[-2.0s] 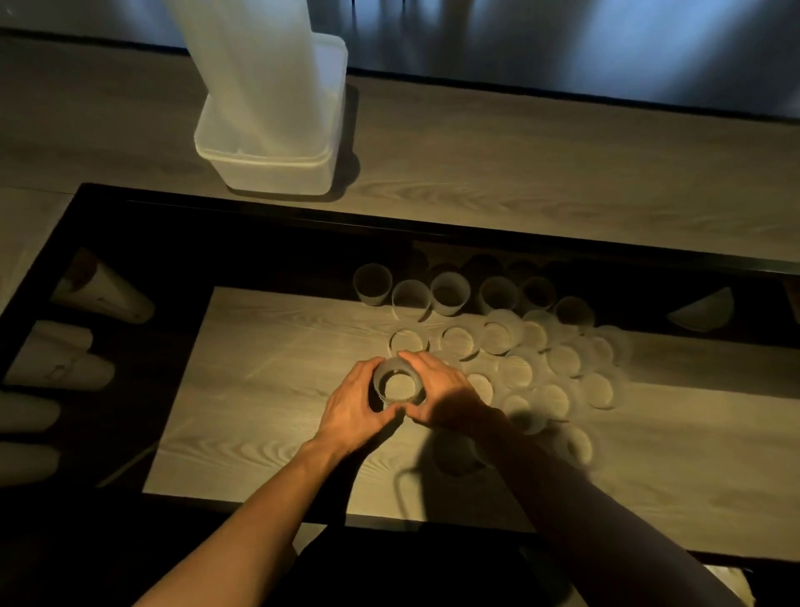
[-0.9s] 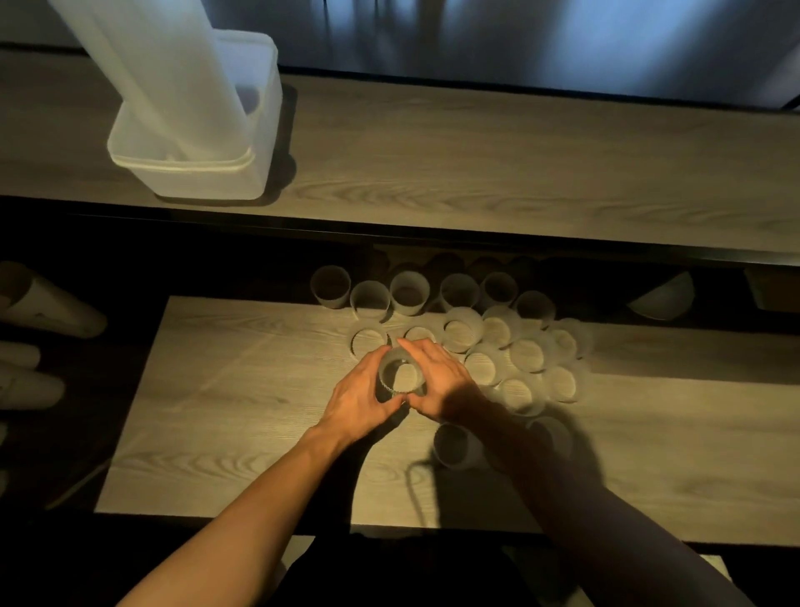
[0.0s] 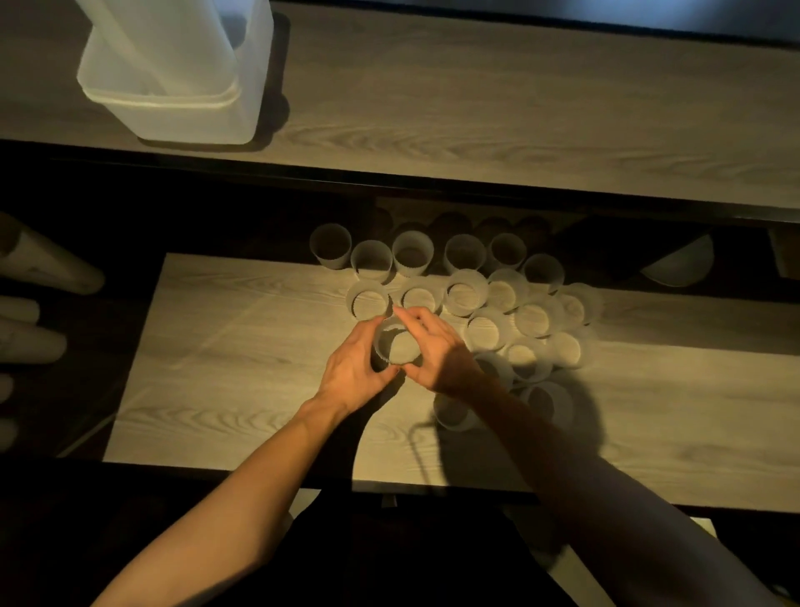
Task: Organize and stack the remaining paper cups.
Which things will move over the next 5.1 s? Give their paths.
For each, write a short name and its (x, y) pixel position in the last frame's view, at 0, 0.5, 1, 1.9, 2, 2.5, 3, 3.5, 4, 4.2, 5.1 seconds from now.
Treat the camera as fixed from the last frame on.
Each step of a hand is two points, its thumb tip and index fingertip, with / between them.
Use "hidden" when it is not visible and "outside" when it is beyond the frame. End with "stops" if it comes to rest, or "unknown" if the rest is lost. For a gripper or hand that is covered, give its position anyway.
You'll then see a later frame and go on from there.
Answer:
stack of translucent cups: (398, 343) (456, 354) (443, 358) (410, 359) (415, 364) (444, 402) (434, 405) (424, 408) (450, 382) (494, 377) (497, 383)
left hand: (403, 364)/(386, 314) (467, 378)/(446, 323) (444, 382)/(433, 334) (408, 382)/(391, 332) (416, 386)/(398, 337) (446, 428)/(427, 373) (436, 434)/(422, 380) (423, 435)/(412, 384) (452, 409)/(445, 357) (494, 404)/(490, 350) (504, 408)/(488, 362)
right hand: (402, 366)/(401, 307) (452, 377)/(462, 314) (440, 377)/(442, 320) (410, 384)/(403, 316) (416, 390)/(407, 318) (442, 429)/(443, 363) (427, 433)/(440, 369) (421, 437)/(434, 375) (448, 411)/(463, 350) (485, 401)/(503, 343) (496, 405)/(504, 348)

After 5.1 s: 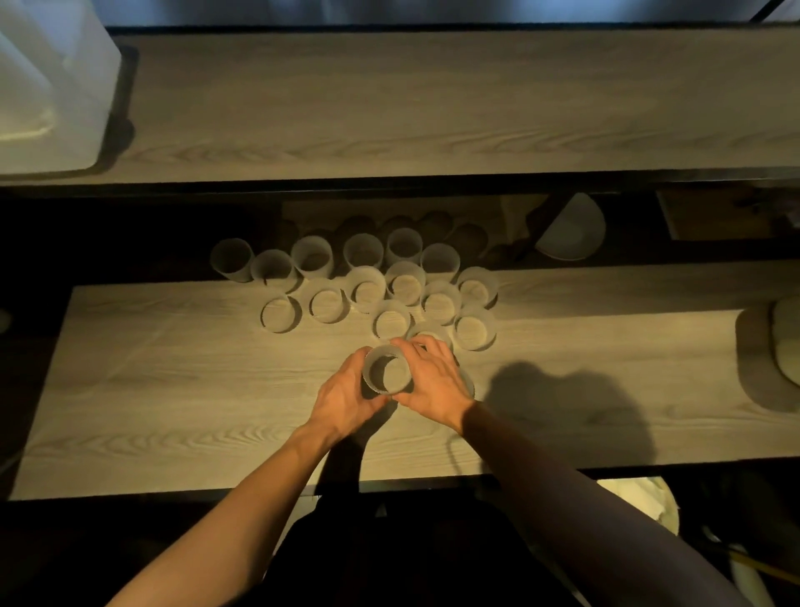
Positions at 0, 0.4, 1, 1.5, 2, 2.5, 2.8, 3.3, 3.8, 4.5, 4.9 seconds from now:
stack of translucent cups: (388, 370) (431, 337) (427, 347) (433, 351) (445, 380) (442, 404) (437, 401) (469, 330) (493, 309) (473, 318) (403, 307)
left hand: (395, 393)/(379, 351) (438, 361)/(424, 313) (437, 370)/(413, 318) (439, 377)/(420, 319) (447, 407)/(437, 350) (449, 435)/(439, 375) (442, 432)/(435, 374) (477, 358)/(463, 302) (503, 330)/(486, 285) (479, 339)/(466, 294) (415, 330)/(395, 280)
right hand: (388, 392)/(393, 336) (421, 359)/(434, 298) (429, 374)/(432, 316) (428, 378)/(436, 315) (441, 408)/(448, 344) (438, 432)/(444, 372) (433, 429)/(438, 371) (461, 356)/(470, 300) (479, 328)/(492, 287) (465, 341)/(474, 292) (399, 332)/(400, 275)

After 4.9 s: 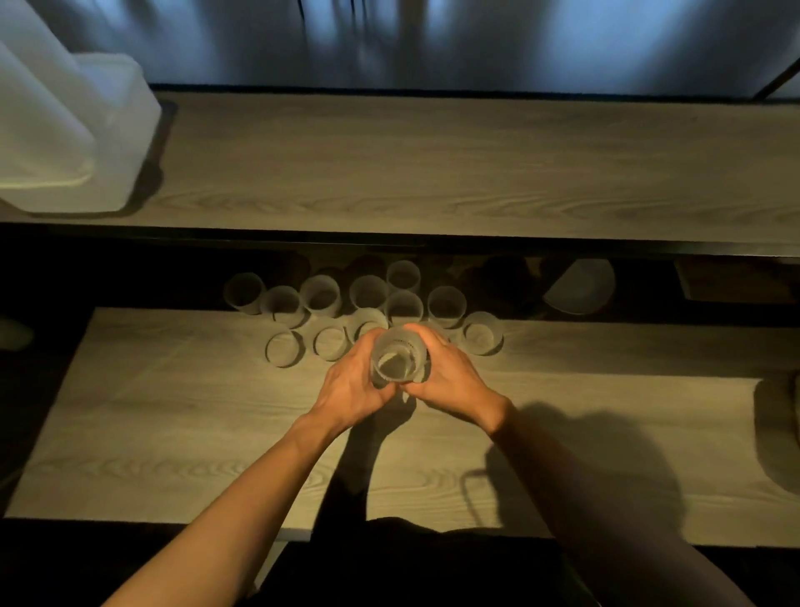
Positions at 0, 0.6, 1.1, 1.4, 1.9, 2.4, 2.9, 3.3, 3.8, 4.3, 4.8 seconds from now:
stack of translucent cups: (399, 357) (384, 357) (378, 355) (361, 318) (354, 299) (359, 296) (359, 320) (354, 325) (302, 316) stops
left hand: (409, 381)/(393, 329) (393, 383)/(374, 334) (385, 378)/(368, 329) (368, 346)/(353, 293) (364, 329)/(343, 280) (361, 322)/(344, 284) (367, 345)/(351, 301) (364, 349)/(346, 303) (313, 346)/(292, 293) (305, 344)/(287, 296) (304, 341)/(285, 293)
right hand: (394, 382)/(398, 325) (378, 385)/(385, 331) (378, 378)/(384, 329) (361, 345)/(365, 292) (352, 327)/(359, 281) (358, 326)/(367, 290) (357, 348)/(363, 298) (348, 350)/(354, 298) (296, 346)/(301, 288) (300, 348)/(306, 290) (301, 345)/(308, 287)

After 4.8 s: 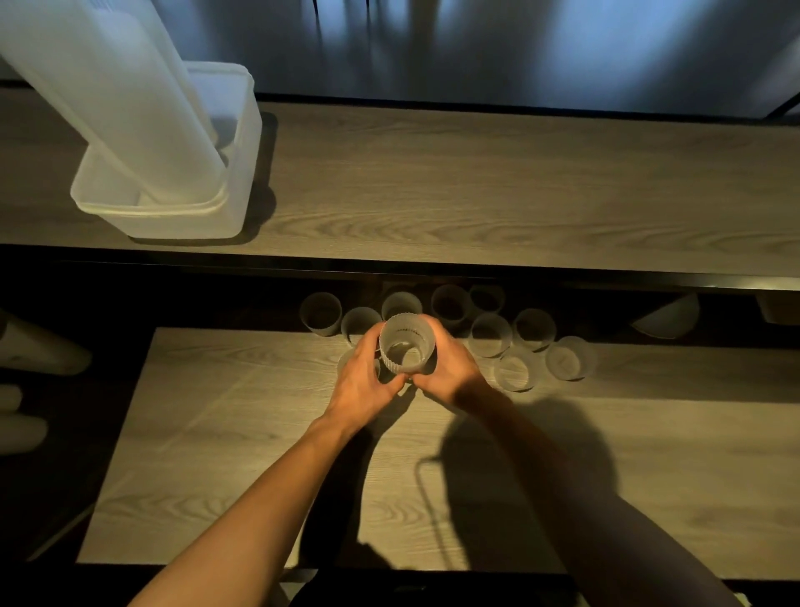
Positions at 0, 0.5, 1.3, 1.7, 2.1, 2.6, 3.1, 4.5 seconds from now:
stack of translucent cups: (408, 343) (409, 342) (413, 345) (413, 358) (393, 350) (355, 356) (364, 373) (538, 371)
left hand: (413, 374)/(390, 322) (414, 375)/(390, 319) (419, 375)/(395, 324) (422, 386)/(403, 337) (396, 376)/(373, 324) (359, 387)/(337, 337) (366, 403)/(352, 352) (548, 404)/(528, 349)
right hand: (407, 378)/(412, 315) (404, 378)/(415, 315) (410, 374)/(418, 319) (410, 387)/(417, 337) (390, 376)/(399, 324) (349, 390)/(356, 333) (364, 406)/(371, 353) (528, 400)/(538, 349)

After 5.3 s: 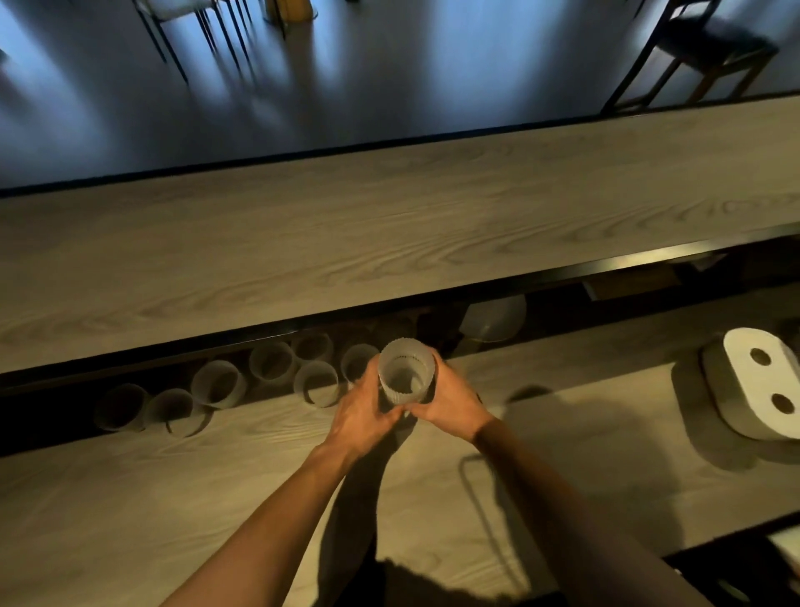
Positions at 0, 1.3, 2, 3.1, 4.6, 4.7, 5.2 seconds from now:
stack of translucent cups: (406, 370) (356, 353) (338, 396) (251, 489) (184, 532) stops
translucent plastic cup: (176, 412) (176, 412) (176, 412) (176, 412) (168, 412) (168, 412) (174, 473)
translucent plastic cup: (318, 384) (318, 384) (318, 384) (318, 384) (257, 419) (248, 443) (214, 488)
left hand: (417, 407)/(391, 351) (362, 386)/(354, 362) (351, 429)/(329, 375) (282, 518)/(254, 457) (168, 447)/(169, 415) (166, 445)/(173, 420) (163, 502)/(172, 488)
right hand: (397, 405)/(406, 350) (357, 385)/(356, 355) (336, 433)/(339, 384) (266, 522)/(267, 461) (267, 433)/(269, 427) (264, 446)/(271, 453) (208, 412)/(207, 389)

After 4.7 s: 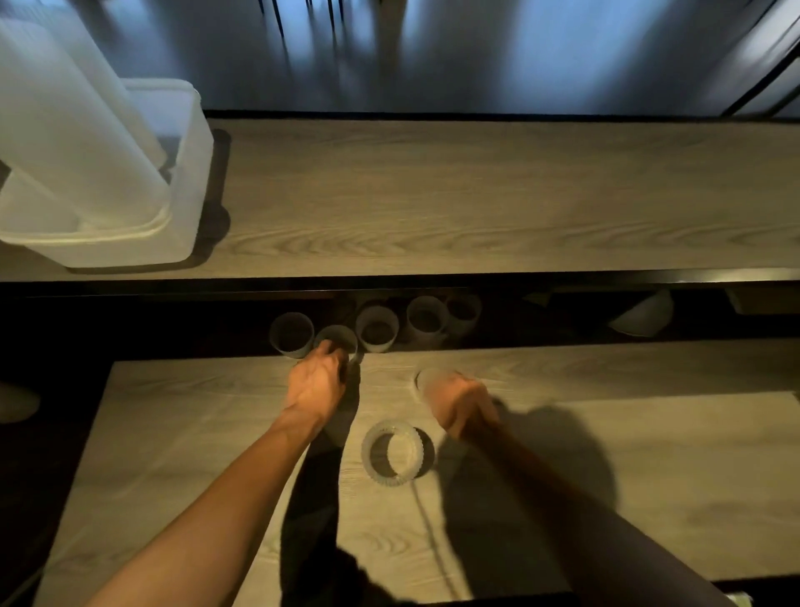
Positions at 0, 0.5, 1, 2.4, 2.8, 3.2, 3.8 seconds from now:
translucent plastic cup: (292, 334) (292, 334) (292, 334) (317, 384) stops
translucent plastic cup: (336, 345) (343, 401) (337, 415) (346, 418) (343, 420) (344, 420) (338, 423)
translucent plastic cup: (378, 328) (380, 328) (382, 375) (384, 395) stops
translucent plastic cup: (428, 317) (428, 317) (428, 317) (453, 350) (462, 412) (462, 412) hidden
translucent plastic cup: (462, 312) (462, 312) (462, 312) (462, 312) (478, 368) (476, 385) (421, 395)
translucent plastic cup: (434, 386) (431, 418) stops
left hand: (341, 374)/(345, 353) (342, 425)/(345, 414) (311, 377)/(303, 345) (346, 416)/(354, 390) (349, 430)/(358, 405) (356, 446)/(363, 421) (346, 482)/(353, 426)
right hand: (432, 392)/(431, 401) (391, 351)/(386, 330) (385, 390)/(384, 391) (462, 335)/(476, 338) (466, 382)/(467, 368) (464, 395)/(470, 385) (428, 403)/(423, 387)

